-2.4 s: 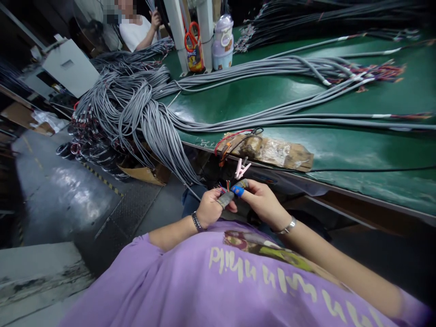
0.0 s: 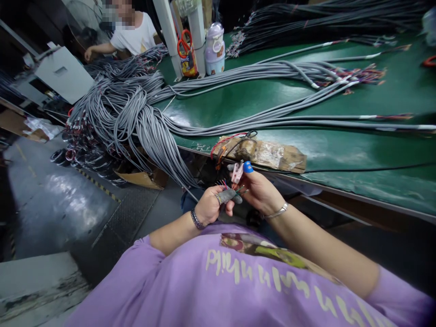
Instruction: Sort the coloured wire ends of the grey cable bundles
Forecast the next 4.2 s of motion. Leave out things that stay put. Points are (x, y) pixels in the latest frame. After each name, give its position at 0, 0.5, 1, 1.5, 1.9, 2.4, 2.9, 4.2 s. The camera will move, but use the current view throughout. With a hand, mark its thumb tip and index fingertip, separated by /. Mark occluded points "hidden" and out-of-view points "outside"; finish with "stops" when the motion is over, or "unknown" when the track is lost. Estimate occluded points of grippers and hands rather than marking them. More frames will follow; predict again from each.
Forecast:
left hand: (236, 191)/(237, 200) (233, 194)/(235, 203) (235, 190)/(236, 198) (234, 191)/(233, 199) (229, 192)/(232, 200) (230, 187)/(230, 195) (228, 191)/(229, 199) (229, 194)/(231, 201)
right hand: (244, 161)/(236, 173) (241, 164)/(234, 174) (246, 164)/(237, 178) (249, 160)/(234, 174) (242, 162)/(235, 172) (241, 163)/(236, 170) (249, 164)/(236, 177) (246, 177)/(242, 190)

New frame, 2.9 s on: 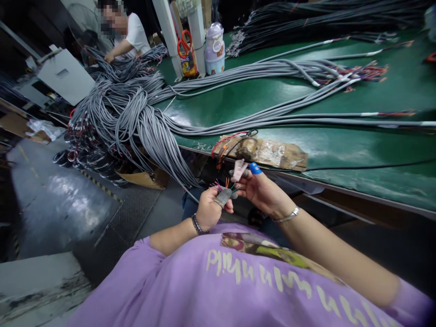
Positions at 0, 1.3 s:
right hand: (251, 162)/(238, 176) (247, 176)/(244, 188)

